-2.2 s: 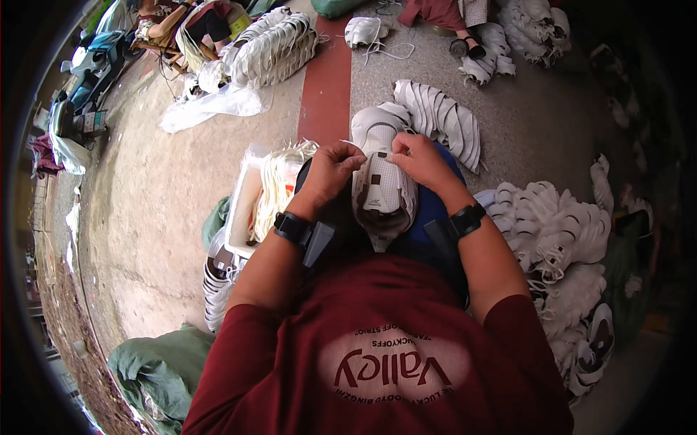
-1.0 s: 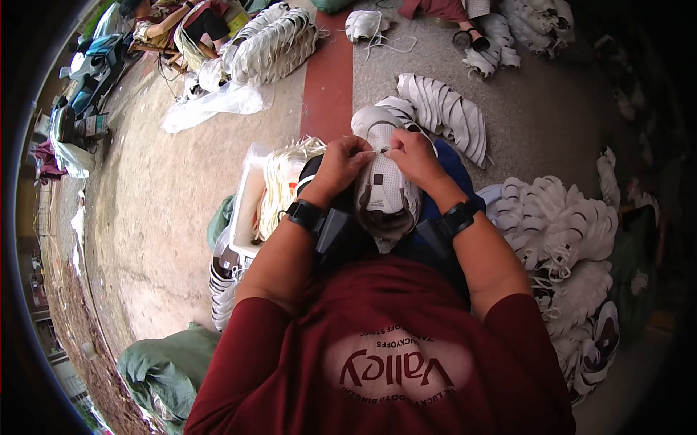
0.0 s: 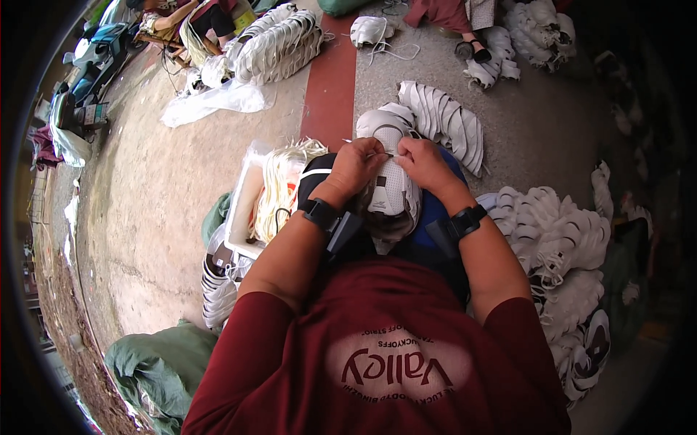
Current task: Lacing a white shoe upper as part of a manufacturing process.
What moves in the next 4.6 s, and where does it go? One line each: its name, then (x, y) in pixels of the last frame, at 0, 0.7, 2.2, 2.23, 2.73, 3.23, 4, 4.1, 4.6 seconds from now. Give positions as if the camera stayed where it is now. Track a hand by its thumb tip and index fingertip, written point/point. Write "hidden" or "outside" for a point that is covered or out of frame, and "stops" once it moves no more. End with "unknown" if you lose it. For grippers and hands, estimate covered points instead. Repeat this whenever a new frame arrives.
white shoelace: (390, 156) (387, 154) (387, 155) (387, 156) (387, 157) (402, 157) (392, 160) (386, 161) (373, 160)
left hand: (383, 158)/(378, 154) (234, 194)/(235, 192) (361, 172)/(366, 174) (362, 172)/(366, 174) (374, 168)/(378, 168) (392, 169)/(396, 162) (387, 186)/(382, 183) (373, 195)/(371, 192) (348, 170)/(350, 173)
right hand: (398, 159)/(403, 154) (599, 212)/(601, 211) (402, 153)/(410, 152) (401, 152)/(409, 151) (402, 165)/(404, 163) (410, 167)/(402, 162) (410, 171)/(407, 168) (407, 169)/(406, 166) (388, 168)/(389, 166)

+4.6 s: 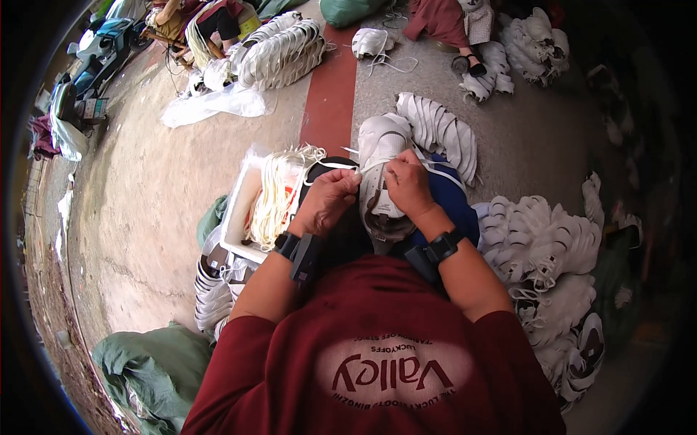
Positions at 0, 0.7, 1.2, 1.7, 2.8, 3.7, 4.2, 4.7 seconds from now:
white shoe upper: (386, 179) (387, 179) (387, 182) (387, 182) (399, 184) (391, 169) (397, 180) (398, 182)
white shoelace: (376, 163) (386, 161) (387, 162) (381, 166) (416, 167) (424, 175) (414, 165) (406, 172)
left hand: (352, 171)/(354, 174) (379, 159)/(375, 157) (383, 170)/(378, 167) (376, 171)/(377, 168) (413, 190)/(410, 184) (412, 172)/(413, 166) (305, 183)/(312, 192) (327, 222)/(333, 227)
right hand: (389, 171)/(390, 169) (392, 170)/(388, 160) (393, 165)/(391, 162) (384, 171)/(390, 167) (429, 171)/(426, 165) (419, 173)/(416, 165) (418, 172)/(414, 175) (419, 185)/(414, 189)

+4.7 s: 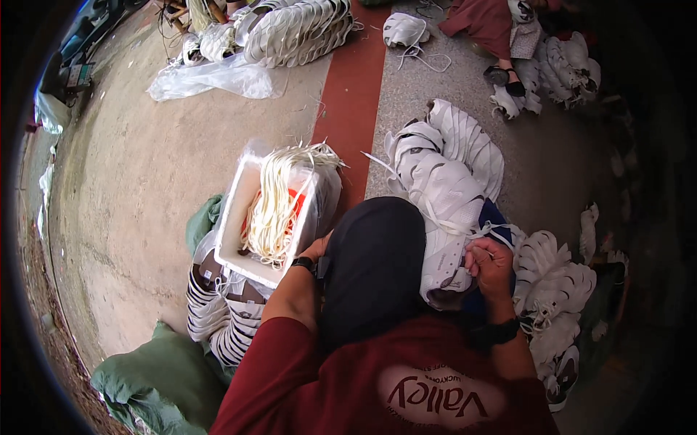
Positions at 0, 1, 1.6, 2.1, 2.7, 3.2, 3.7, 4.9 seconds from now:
white shoe upper: (450, 237) (448, 242) (453, 248) (468, 265) (481, 293) (479, 290) (475, 286) (463, 264)
white shoelace: (460, 227) (456, 224) (465, 229) (484, 249) (508, 269) (497, 279) (493, 272) (484, 249)
left hand: (335, 235)/(339, 237) (458, 229)/(456, 228) (458, 235)/(460, 227) (475, 301)/(476, 294) (508, 287)/(510, 261) (499, 281)/(500, 269) (490, 278)/(493, 273) (468, 274)/(474, 261)
right hand: (473, 247)/(466, 250) (456, 235)/(451, 228) (477, 228)/(477, 228) (530, 243)/(533, 239) (525, 268)/(522, 258) (503, 280)/(503, 277) (487, 281)/(488, 281) (503, 250)/(496, 261)

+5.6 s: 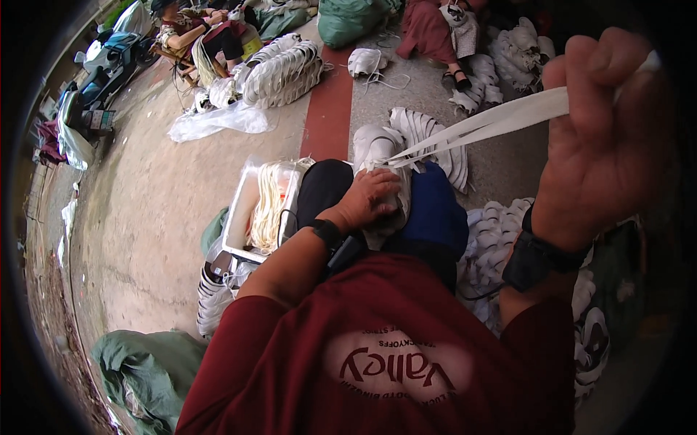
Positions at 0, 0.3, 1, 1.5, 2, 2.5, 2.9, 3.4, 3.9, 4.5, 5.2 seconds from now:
white shoe upper: (381, 183) (382, 182) (382, 183) (385, 214) (379, 178) (380, 177) (378, 182) (380, 181) (380, 182) (376, 178) (374, 174)
white shoelace: (457, 133) (449, 126) (439, 138) (317, 163) (384, 207) (384, 205) (387, 225) (382, 219) (391, 215) (392, 202) (392, 184)
left hand: (386, 201)/(392, 185) (369, 162)/(366, 160) (355, 150)/(357, 151) (390, 202)/(393, 189) (399, 205)/(382, 209) (398, 205)/(385, 208) (413, 260)/(392, 266) (415, 260)/(402, 256) (421, 263)/(408, 259) (431, 245)/(419, 238) (405, 219)/(393, 223)
right hand: (642, 73)/(602, 57) (603, 71)/(552, 51) (537, 67)/(513, 49) (344, 154)/(338, 148) (401, 159)/(401, 163) (392, 149)/(391, 160) (374, 162)/(392, 165) (400, 159)/(401, 165) (399, 173)/(402, 175) (376, 182)/(382, 179) (391, 154)/(386, 157)

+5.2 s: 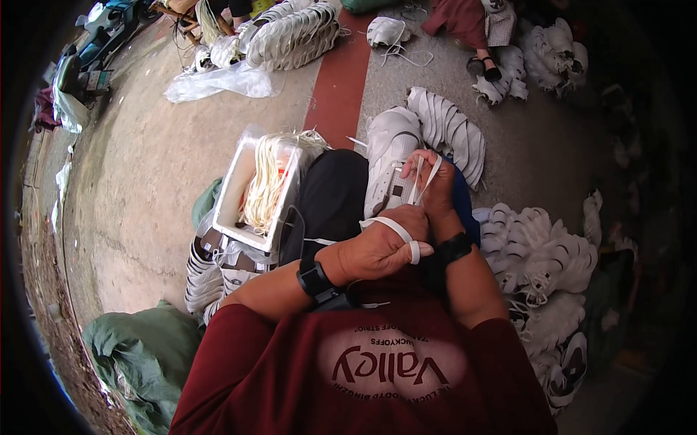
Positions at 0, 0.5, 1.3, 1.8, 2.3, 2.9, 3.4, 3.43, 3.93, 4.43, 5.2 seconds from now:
white shoelace: (415, 196) (365, 184) (401, 175) (401, 174) (396, 175) (400, 168) (397, 167) (397, 167) (397, 169) (397, 166) (406, 167)
left hand: (428, 252)/(412, 251) (226, 170)/(239, 197) (392, 179)/(392, 161) (386, 173)/(385, 159) (372, 176)/(368, 175) (235, 177)/(236, 176) (175, 230)/(174, 233) (176, 234)/(174, 238) (351, 194)/(348, 198) (378, 179)/(373, 184) (404, 183)/(402, 179)
right hand: (416, 154)/(409, 156) (430, 211)/(443, 219) (404, 195)/(420, 167) (405, 191)/(416, 165) (410, 192)/(413, 172) (521, 204)/(522, 202) (580, 263)/(581, 266) (577, 262)/(578, 265) (434, 194)/(440, 198) (418, 168)/(424, 170) (410, 175)/(415, 173)

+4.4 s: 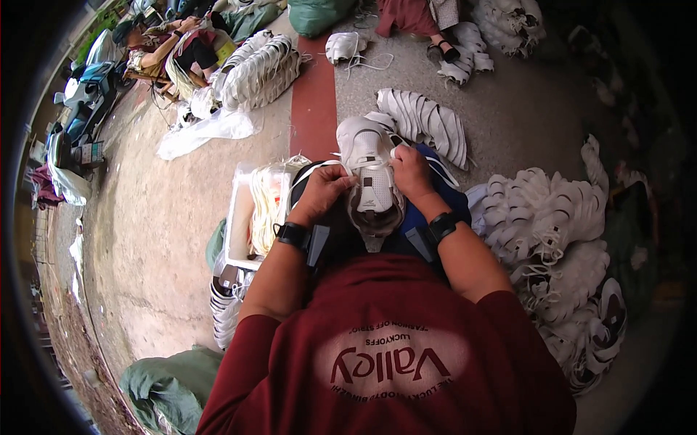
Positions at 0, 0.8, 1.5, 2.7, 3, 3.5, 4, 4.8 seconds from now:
white shoelace: (370, 163) (378, 161) (386, 162) (362, 162) (362, 162) (366, 159) (352, 166) (396, 180)
left hand: (355, 179)/(351, 185) (379, 175)/(377, 174) (384, 171)/(379, 170) (352, 165)/(350, 163) (356, 165)/(353, 162) (367, 172)/(360, 173) (353, 174)/(353, 173) (365, 176)/(357, 173)
right hand: (391, 160)/(397, 160) (385, 168)/(389, 165) (389, 167)/(389, 165) (368, 177)/(365, 165) (371, 174)/(367, 166) (369, 169)/(367, 165) (357, 172)/(362, 172) (437, 163)/(439, 175)

